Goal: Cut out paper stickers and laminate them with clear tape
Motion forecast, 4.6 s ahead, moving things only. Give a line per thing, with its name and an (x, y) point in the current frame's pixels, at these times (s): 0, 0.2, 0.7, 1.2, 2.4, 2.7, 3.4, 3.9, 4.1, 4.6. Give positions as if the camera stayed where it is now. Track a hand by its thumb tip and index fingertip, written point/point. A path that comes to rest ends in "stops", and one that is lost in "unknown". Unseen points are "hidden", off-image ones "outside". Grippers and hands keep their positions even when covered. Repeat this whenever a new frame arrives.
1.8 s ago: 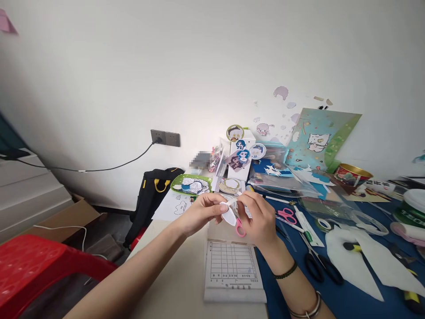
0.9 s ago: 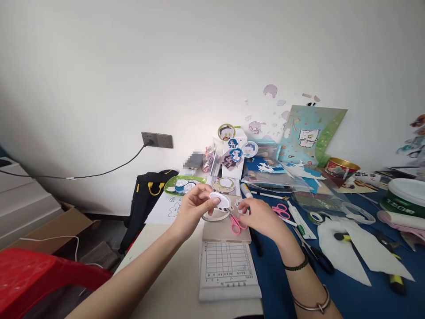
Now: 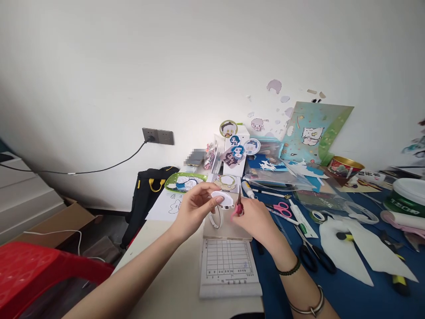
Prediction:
small pink scissors: (239, 206) (242, 202) (248, 198) (249, 215) (250, 218) (248, 216) (237, 208) (227, 219) (227, 229) (227, 229)
thin roll of tape: (215, 216) (218, 215) (214, 212) (213, 213) (214, 216) (216, 217) (210, 212) (207, 213) (204, 214) (218, 197)
round white-backed paper sticker: (223, 198) (224, 199) (225, 196) (226, 200) (228, 209) (231, 208) (224, 202) (211, 200) (211, 202) (221, 212)
left hand: (222, 198)/(220, 191) (223, 199)/(219, 188) (220, 194)/(216, 191) (221, 197)/(218, 196) (227, 204)/(229, 188) (229, 206)/(231, 203) (220, 198)/(222, 185) (211, 192)/(215, 181) (211, 192)/(215, 180) (219, 202)/(226, 191)
right hand: (240, 213)/(238, 214) (237, 206)/(238, 207) (238, 204)/(237, 195) (244, 226)/(237, 229) (241, 226)/(234, 228) (241, 227)/(237, 227) (235, 206)/(235, 204) (227, 229)/(227, 219) (224, 220)/(224, 214) (219, 200)/(218, 199)

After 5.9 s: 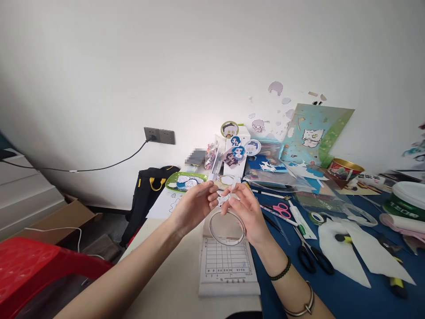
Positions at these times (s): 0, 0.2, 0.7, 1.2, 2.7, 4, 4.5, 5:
thin roll of tape: (227, 227) (232, 230) (235, 234) (263, 220) (270, 238) (254, 240) stops
round white-backed paper sticker: (207, 193) (205, 191) (210, 191) (214, 191) (219, 206) (220, 203) stops
left hand: (212, 187)/(211, 189) (209, 180)/(215, 189) (226, 197)/(229, 223) (218, 195)/(216, 198) (217, 200)/(219, 203) (218, 199)/(220, 196) stops
right hand: (231, 198)/(231, 194) (235, 193)/(235, 197) (218, 207)/(225, 205) (263, 180)/(266, 184) (251, 196)/(250, 200) (231, 208)/(235, 217) stops

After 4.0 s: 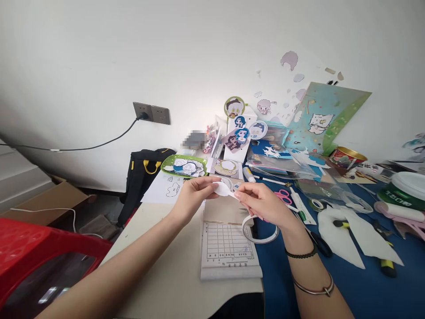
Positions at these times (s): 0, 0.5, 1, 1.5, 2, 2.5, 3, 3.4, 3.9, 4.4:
small pink scissors: hidden hidden hidden hidden hidden hidden hidden hidden (257, 207) (266, 211)
thin roll of tape: (260, 228) (258, 228) (259, 229) (259, 230) (260, 230) (254, 211) (247, 208) (242, 206) (236, 203) (228, 204)
round white-backed paper sticker: (222, 188) (223, 187) (224, 188) (225, 188) (225, 189) (229, 202) (221, 199) (220, 195) (222, 192) (223, 189)
left hand: (221, 184)/(222, 181) (222, 184)/(223, 181) (224, 185)/(224, 182) (224, 186)/(224, 182) (228, 192)/(225, 181) (206, 170)/(219, 185) (228, 200)/(227, 203) (226, 195)/(227, 196) (229, 195)/(229, 195) (226, 189)/(225, 191)
right hand: (235, 193)/(239, 203) (231, 195)/(238, 206) (232, 195)/(238, 205) (232, 196)/(240, 205) (233, 197)/(241, 206) (245, 203)/(242, 203) (237, 202)/(228, 194) (249, 178)/(242, 166) (271, 215)/(256, 208) (277, 216)/(264, 212)

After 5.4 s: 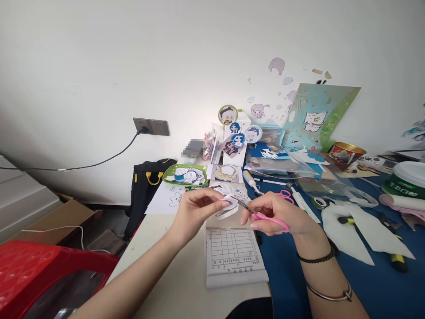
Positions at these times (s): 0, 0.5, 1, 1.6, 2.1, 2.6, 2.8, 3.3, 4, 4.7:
small pink scissors: (258, 215) (256, 217) (254, 217) (258, 203) (242, 211) (249, 198) (255, 194) (263, 189) (274, 180) (254, 189)
thin roll of tape: (226, 210) (228, 215) (226, 221) (225, 216) (226, 206) (232, 196) (233, 186) (237, 178) (230, 177) (223, 182)
round white-backed paper sticker: (228, 204) (229, 206) (229, 205) (223, 201) (216, 203) (220, 210) (220, 212) (219, 209) (218, 206) (218, 210)
left hand: (230, 204)/(225, 204) (229, 208)/(227, 205) (230, 206)/(228, 205) (224, 198)/(221, 204) (218, 196)/(216, 203) (219, 205)/(220, 210) (220, 211)/(222, 216) (212, 212)/(220, 214) (217, 200)/(217, 207) (216, 205)/(218, 211)
right hand: (249, 228)/(243, 228) (248, 229)/(241, 232) (244, 226)/(239, 230) (250, 212)/(241, 208) (232, 227)/(236, 221) (233, 200)/(240, 201) (243, 186)/(245, 196) (252, 179)/(253, 189) (283, 164)/(272, 171) (241, 185)/(237, 180)

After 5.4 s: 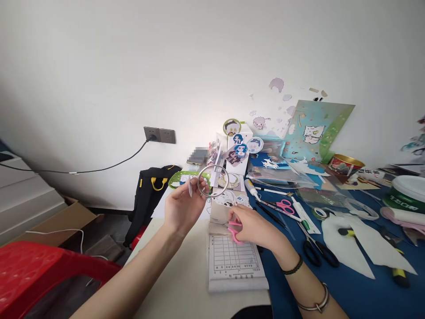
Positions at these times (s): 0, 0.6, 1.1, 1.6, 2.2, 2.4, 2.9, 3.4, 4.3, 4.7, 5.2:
thin roll of tape: (213, 181) (224, 188) (209, 179) stops
round white-backed paper sticker: (191, 188) (231, 201) (245, 196) (243, 201) (242, 202) (241, 202) (240, 203) (238, 203) (240, 204) stops
left hand: (192, 183)/(192, 184) (225, 203)/(231, 203) (217, 197)/(223, 190) stops
right hand: (236, 235)/(231, 225) (234, 203)/(234, 205) (248, 192)/(249, 199) (242, 198)/(242, 197) (240, 203)/(238, 209) (240, 204)/(238, 210) (239, 206)/(234, 205) (235, 205)/(236, 207) (238, 198)/(235, 198) (245, 193)/(242, 193) (243, 200)/(238, 201)

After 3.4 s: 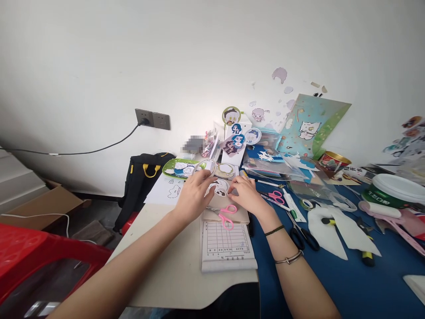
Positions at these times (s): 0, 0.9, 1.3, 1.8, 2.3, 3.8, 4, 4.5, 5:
small cartoon paper cutout: (221, 188) (221, 188) (221, 188) (221, 188) (220, 187) (235, 184) (235, 182) (237, 181) (239, 182)
right hand: (230, 194)/(230, 196) (233, 187)/(231, 187) (241, 183)/(237, 183) (238, 189)/(232, 191) (224, 195)/(220, 196) (234, 184)/(235, 183) (235, 183)/(237, 185) (242, 177)/(237, 179) (241, 180)/(240, 181)

